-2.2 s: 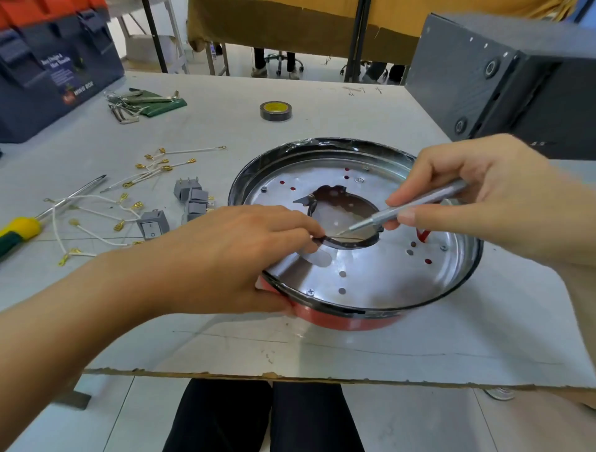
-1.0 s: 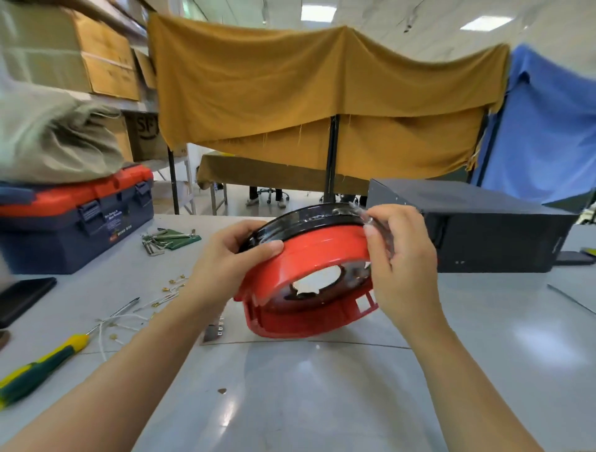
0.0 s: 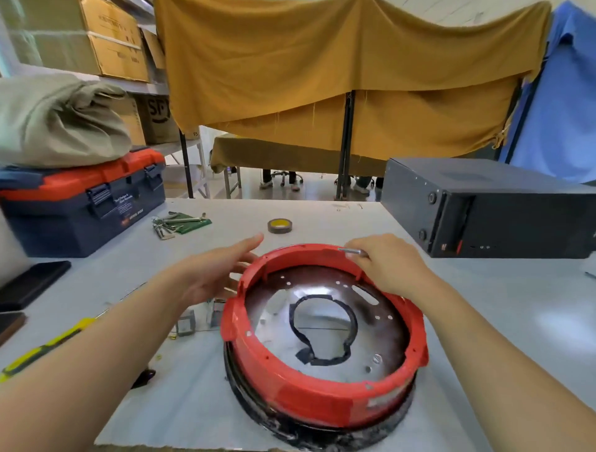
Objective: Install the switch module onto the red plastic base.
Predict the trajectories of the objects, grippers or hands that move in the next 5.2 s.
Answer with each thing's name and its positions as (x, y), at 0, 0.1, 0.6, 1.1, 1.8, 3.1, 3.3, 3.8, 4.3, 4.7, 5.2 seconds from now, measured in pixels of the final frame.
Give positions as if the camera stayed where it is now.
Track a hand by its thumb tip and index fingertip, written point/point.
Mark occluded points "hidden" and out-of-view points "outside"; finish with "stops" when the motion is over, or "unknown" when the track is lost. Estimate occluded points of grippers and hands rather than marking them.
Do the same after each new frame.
red round plastic base with metal disc: (323, 340) (326, 345) (324, 352) (313, 336) (320, 311) (315, 315) stops
silver metal marking pen: (354, 251) (349, 258) (349, 263) (361, 269) (377, 275) (259, 276) (221, 288) (191, 364) (208, 380) stops
gray rocker switch: (185, 323) (185, 323) (185, 323) (185, 323) (185, 323) (185, 323) (185, 323) (186, 322) (187, 321) (193, 311) (243, 324)
left hand: (266, 239)/(270, 273) (272, 252)/(274, 285) (276, 276)/(286, 272) (281, 277)/(272, 263) (334, 342)/(301, 300) (277, 270)/(280, 270) (243, 283)/(244, 275) (227, 347)/(225, 344) (194, 322)/(204, 297) (200, 315)/(205, 290) (248, 335)/(261, 300)
right hand: (348, 248)/(345, 255) (344, 256)/(341, 264) (337, 272)/(340, 264) (361, 274)/(368, 278) (377, 270)/(394, 286) (272, 248)/(265, 255) (260, 267)/(251, 267) (289, 331)/(307, 342) (291, 324)/(312, 340) (292, 324)/(308, 336) (288, 321)/(306, 333)

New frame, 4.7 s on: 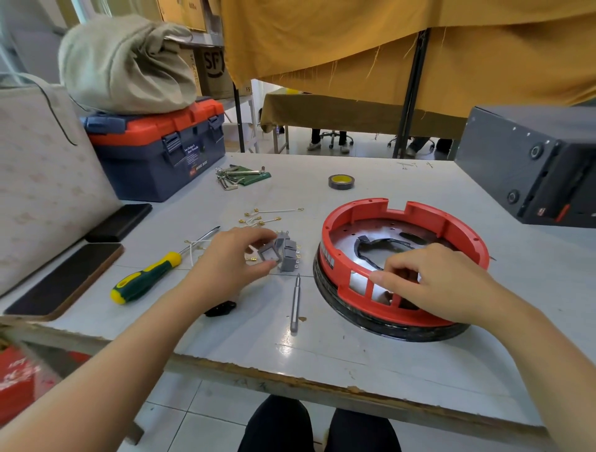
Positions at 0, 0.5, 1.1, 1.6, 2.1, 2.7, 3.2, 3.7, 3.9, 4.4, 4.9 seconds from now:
gray rocker switch: (269, 253) (329, 266) (343, 288) (356, 294) (354, 290) (361, 286) (367, 284) (369, 284) (368, 284) (372, 281) (372, 281)
left hand: (274, 257)/(279, 235) (334, 277)/(346, 245) (343, 300)/(356, 264) (353, 301)/(362, 274) (349, 295)/(354, 272) (362, 288)/(370, 259) (371, 286)/(368, 263) (371, 282)/(365, 266) (362, 275)/(367, 263) (277, 249)/(287, 233) (293, 267)/(300, 252)
right hand: (382, 271)/(388, 288) (377, 267)/(385, 285) (367, 279)/(363, 274) (370, 290)/(359, 268) (355, 298)/(363, 274) (364, 292)/(376, 280) (367, 286)/(379, 280) (367, 285)/(377, 275) (370, 285)/(377, 275) (380, 288)/(380, 275) (383, 287)/(383, 272)

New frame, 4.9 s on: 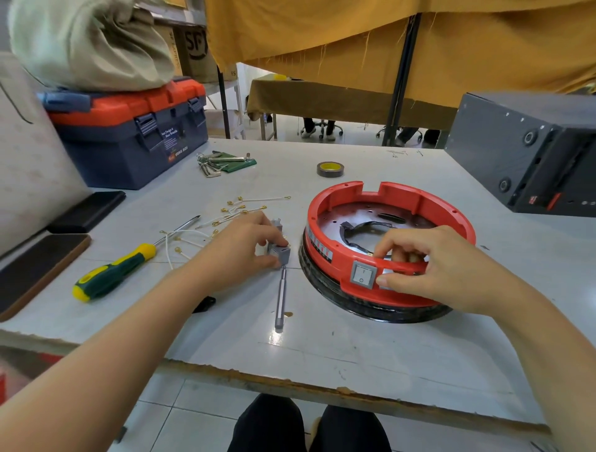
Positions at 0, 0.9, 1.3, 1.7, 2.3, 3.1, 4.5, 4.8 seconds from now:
gray rocker switch: (279, 254) (386, 260) (403, 280) (400, 287) (404, 281) (405, 283) (407, 285) (386, 281)
left hand: (279, 258)/(286, 242) (398, 274)/(400, 241) (405, 292)/(403, 262) (400, 299)/(387, 254) (402, 290)/(387, 259) (395, 278)/(384, 259) (385, 269)/(377, 260) (273, 217)/(286, 212)
right hand: (375, 280)/(375, 263) (396, 248)/(387, 235) (399, 294)/(397, 267) (398, 293)/(394, 279) (405, 289)/(409, 279) (400, 277)/(401, 257) (384, 276)/(397, 259) (387, 260)/(391, 258)

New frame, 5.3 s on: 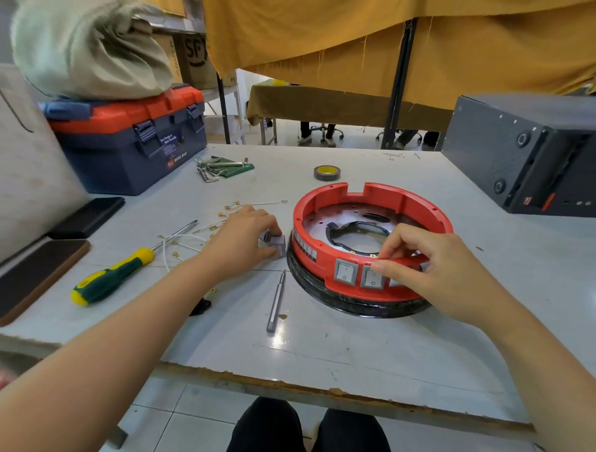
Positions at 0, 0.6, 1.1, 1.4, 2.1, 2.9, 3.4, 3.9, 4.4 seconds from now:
gray rocker switch: (274, 244) (320, 241) (401, 270) (411, 293) (389, 282) (389, 280) (388, 277) (386, 275) (375, 278)
left hand: (279, 246)/(278, 232) (323, 244)/(337, 213) (403, 287)/(398, 249) (417, 314)/(402, 260) (397, 298)/(389, 258) (396, 297)/(386, 261) (388, 284)/(382, 251) (387, 276)/(371, 258) (373, 277)/(370, 263)
right hand: (382, 265)/(379, 258) (381, 248)/(364, 259) (397, 282)/(390, 251) (412, 287)/(398, 266) (389, 292)/(381, 270) (392, 287)/(398, 280) (385, 278)/(381, 253) (381, 272)/(388, 260) (375, 276)/(379, 263)

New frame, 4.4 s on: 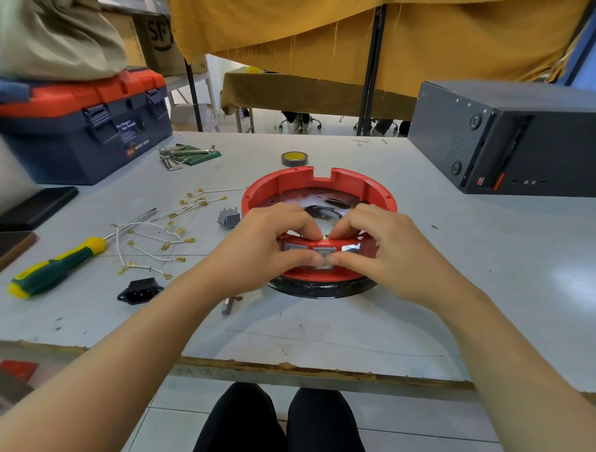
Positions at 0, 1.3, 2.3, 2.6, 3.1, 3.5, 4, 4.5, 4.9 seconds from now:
gray rocker switch: (324, 254) (300, 247) stops
gray switch with white button: (228, 219) (240, 208) (323, 262) (322, 265) (328, 257) (327, 253) (328, 250) stops
left hand: (323, 254)/(321, 240) (234, 177)/(267, 198) (318, 260)/(331, 247) (317, 267)/(325, 254) (323, 259)/(326, 246) (324, 258)/(323, 227) (328, 256)/(325, 228) (327, 250)/(322, 233) (325, 251)/(322, 231)
right hand: (326, 253)/(329, 240) (328, 240)/(318, 237) (328, 268)/(328, 245) (323, 271)/(331, 257) (330, 261)/(337, 252) (329, 256)/(332, 225) (330, 253)/(334, 232) (331, 248)/(338, 234) (329, 248)/(335, 233)

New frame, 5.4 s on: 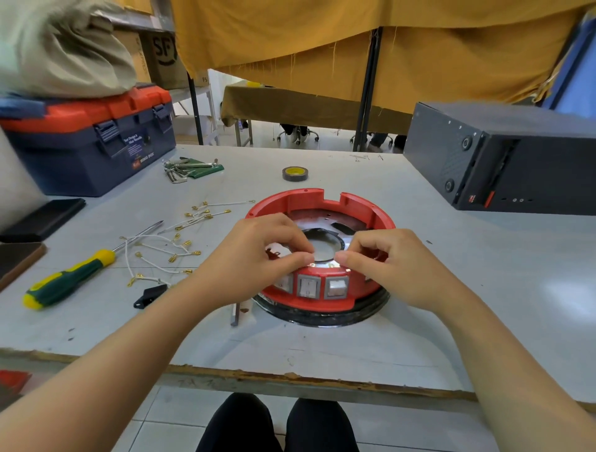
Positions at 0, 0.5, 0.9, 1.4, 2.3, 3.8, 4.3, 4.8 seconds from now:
red round plastic base with metal disc: (321, 256) (317, 260) (322, 272) (330, 272) (322, 266) stops
black power socket: (150, 296) (150, 296) (150, 296) (150, 296) (175, 249) (321, 175) (320, 189) (319, 189)
left hand: (312, 252)/(317, 249) (267, 220)/(268, 199) (259, 212)/(268, 203) (196, 255)/(202, 248) (179, 261)/(184, 243) (315, 174)/(324, 168) (307, 187)/(317, 179) (306, 187)/(313, 186)
right hand: (333, 254)/(344, 268) (341, 229)/(345, 201) (349, 215)/(344, 201) (331, 228)/(327, 214) (307, 244)/(301, 242) (329, 170)/(323, 175) (327, 182)/(324, 185) (328, 183)/(325, 186)

